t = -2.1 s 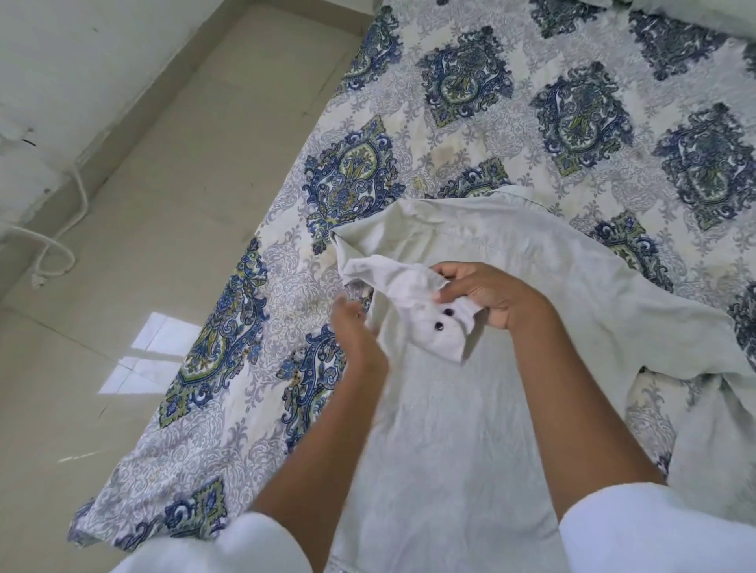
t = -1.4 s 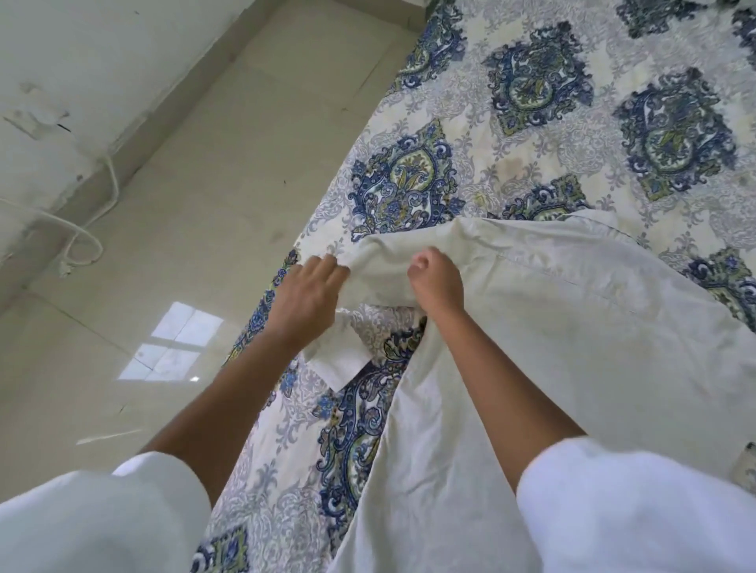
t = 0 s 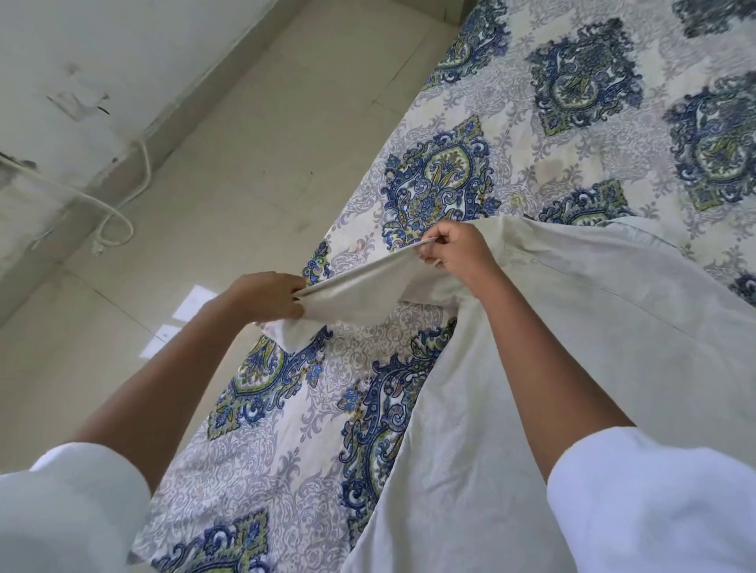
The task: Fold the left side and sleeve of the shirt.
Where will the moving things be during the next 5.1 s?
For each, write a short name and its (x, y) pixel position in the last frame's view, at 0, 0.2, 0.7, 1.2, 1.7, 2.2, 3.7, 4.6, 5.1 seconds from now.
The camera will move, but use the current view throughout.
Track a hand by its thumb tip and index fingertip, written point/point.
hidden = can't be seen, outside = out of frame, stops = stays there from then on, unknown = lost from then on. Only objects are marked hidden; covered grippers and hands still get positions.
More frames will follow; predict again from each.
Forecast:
light grey long-sleeved shirt: (579, 372) (585, 378) (609, 417) (626, 472) (637, 490) (628, 492) (581, 419) (619, 423) (626, 464)
left hand: (298, 304)/(297, 301) (285, 299)/(281, 287) (433, 293)/(421, 276) (587, 410)/(608, 363) (666, 414)/(669, 361) (695, 462)/outside (449, 365)/(453, 345) (482, 479)/(484, 443) outside
right hand: (422, 250)/(424, 247) (436, 252)/(434, 249) (449, 252)/(429, 290) (598, 345)/(585, 352) (655, 431)/(679, 379) outside (543, 295)/(548, 274) (605, 286)/(615, 261) (497, 441)/(504, 446)

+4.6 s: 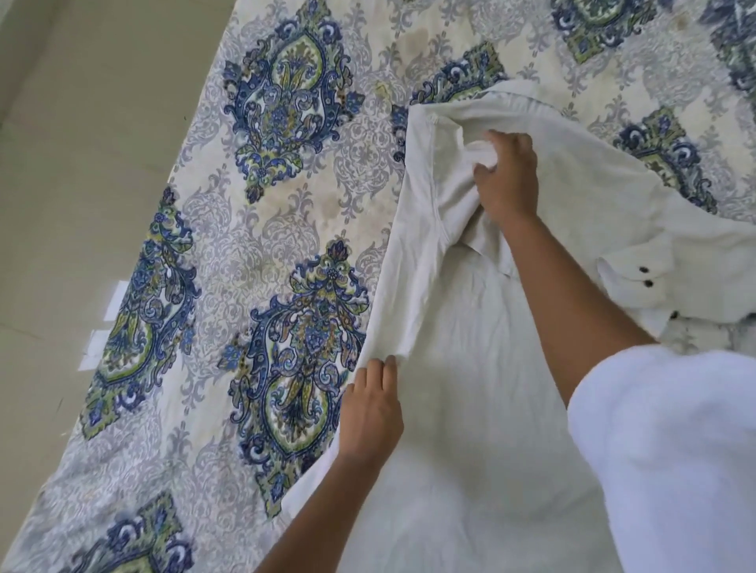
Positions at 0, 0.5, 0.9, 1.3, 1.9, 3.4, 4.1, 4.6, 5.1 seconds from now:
light grey long-sleeved shirt: (508, 307) (516, 347) (521, 360) (524, 364) (536, 352) (531, 312) (530, 307) (537, 311) (525, 332)
left hand: (384, 399)/(386, 363) (371, 521)/(371, 493) outside/(381, 555) (373, 559)/(355, 534) (400, 487)/(395, 441) (410, 215)/(410, 224) (419, 178)/(416, 174) (417, 312)/(400, 279) (381, 453)/(365, 410)
right hand: (480, 165)/(488, 134) (395, 357)/(399, 361) (410, 418)/(411, 421) (423, 457)/(422, 446) (398, 408)/(399, 372) (454, 229)/(448, 211) (419, 268)/(422, 249) (427, 269)/(423, 244) (409, 364)/(435, 334)

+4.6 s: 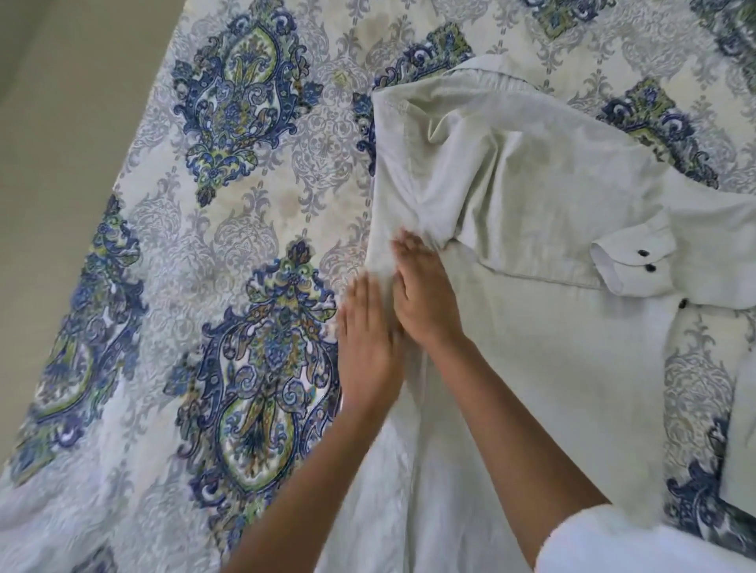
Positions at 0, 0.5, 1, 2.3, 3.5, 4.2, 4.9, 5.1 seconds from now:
light grey long-sleeved shirt: (526, 307) (514, 332) (516, 363) (517, 320) (491, 273) (503, 280) (506, 302) (510, 300)
left hand: (389, 316)/(370, 281) (358, 486)/(338, 435) outside/(340, 554) (505, 214)/(520, 222) (378, 150)/(384, 138) (394, 129)/(367, 94) (458, 250)/(444, 225) (502, 209)/(482, 212)
right hand: (398, 267)/(395, 241) (386, 378)/(415, 342) outside/(390, 523) (614, 252)/(639, 242) (445, 103)/(434, 111) (450, 124)/(451, 113) (549, 220)/(573, 200) (577, 243)/(625, 221)

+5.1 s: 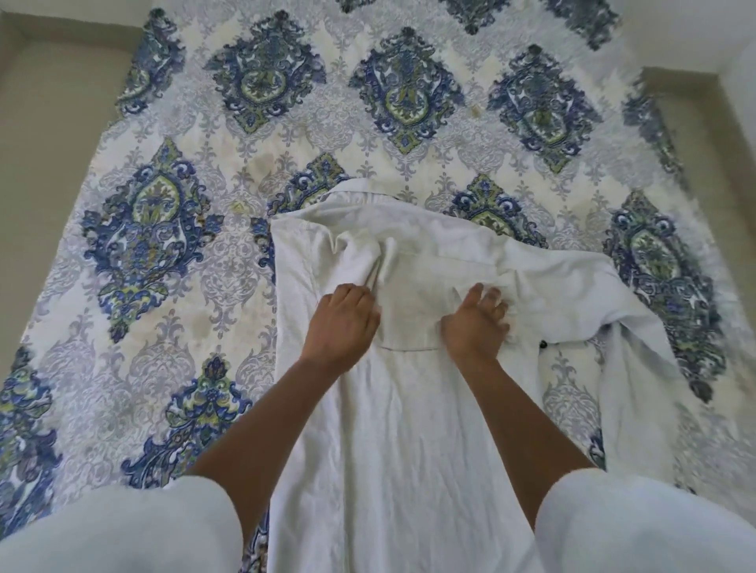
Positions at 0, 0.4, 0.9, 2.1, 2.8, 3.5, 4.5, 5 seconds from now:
light grey long-sleeved shirt: (408, 372) (418, 413) (440, 489) (396, 439) (409, 446) (412, 425) (411, 399) (408, 374)
left hand: (375, 305)/(368, 304) (344, 299)/(375, 322) outside/(279, 557) outside outside outside (280, 478)/(265, 476) (304, 254)/(301, 264)
right hand: (453, 311)/(484, 287) (460, 320)/(449, 298) outside (277, 373)/(282, 384) (364, 527)/(356, 532) outside/(373, 563) (381, 390)/(371, 381) (347, 332)/(345, 339)

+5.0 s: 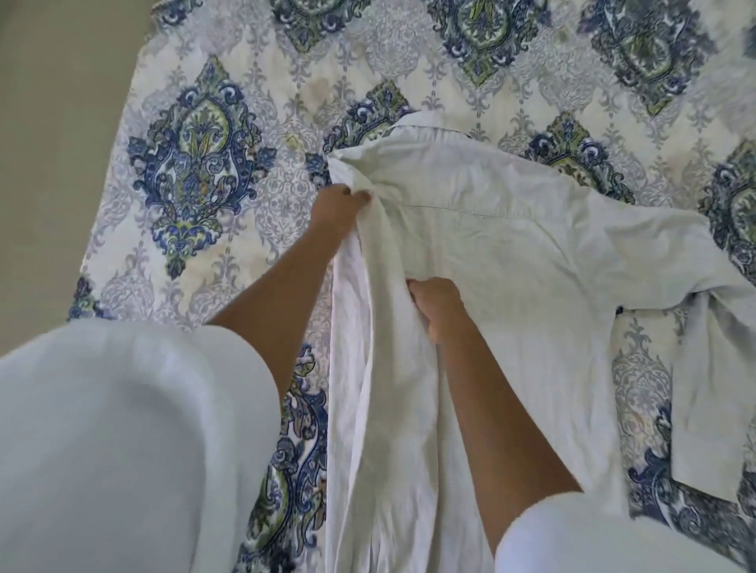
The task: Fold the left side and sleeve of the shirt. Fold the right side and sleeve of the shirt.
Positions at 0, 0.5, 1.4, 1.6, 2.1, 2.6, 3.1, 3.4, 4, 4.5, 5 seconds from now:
light grey long-sleeved shirt: (472, 331) (475, 336) (474, 329) (476, 327) (477, 326) (478, 327) (478, 343) (480, 357) (480, 364) (486, 380) (475, 366)
left hand: (368, 196)/(363, 207) (338, 210)/(343, 211) (343, 195)/(343, 190) (349, 181)/(345, 179) (363, 180)/(352, 181) (369, 264)/(345, 233) (349, 365)/(339, 326) (363, 450)/(353, 402) (360, 568)/(357, 503) (443, 440)/(428, 441) (412, 287)/(423, 263)
right hand: (409, 283)/(405, 291) (408, 292)/(407, 312) (423, 289)/(425, 274) (430, 277)/(430, 271) (390, 273)/(390, 261) (378, 282)/(379, 250) (374, 298)/(376, 264) (396, 407)/(402, 368) (416, 557)/(403, 513) (484, 453)/(465, 433) (470, 335)/(456, 319)

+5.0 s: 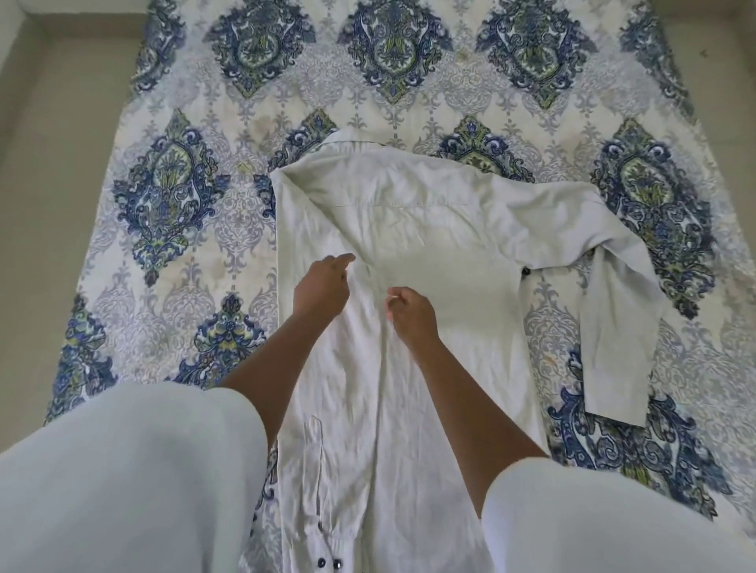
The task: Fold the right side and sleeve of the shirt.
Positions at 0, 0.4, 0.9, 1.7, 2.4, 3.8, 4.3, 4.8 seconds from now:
light grey long-sleeved shirt: (402, 331) (398, 325) (399, 324) (416, 329) (429, 326) (387, 339) (384, 343) (382, 330)
left hand: (338, 268)/(349, 249) (319, 255)/(326, 233) (334, 255)/(321, 217) (520, 297)/(507, 272) (469, 233)/(485, 229) (401, 414)/(406, 415) (412, 429)/(406, 429) (400, 355)/(403, 361)
right hand: (392, 303)/(384, 294) (392, 275)/(382, 276) (383, 272)/(378, 272) (530, 363)/(530, 352) (507, 370)/(499, 344) outside/(428, 562) (417, 564)/(429, 544) (453, 492)/(439, 469)

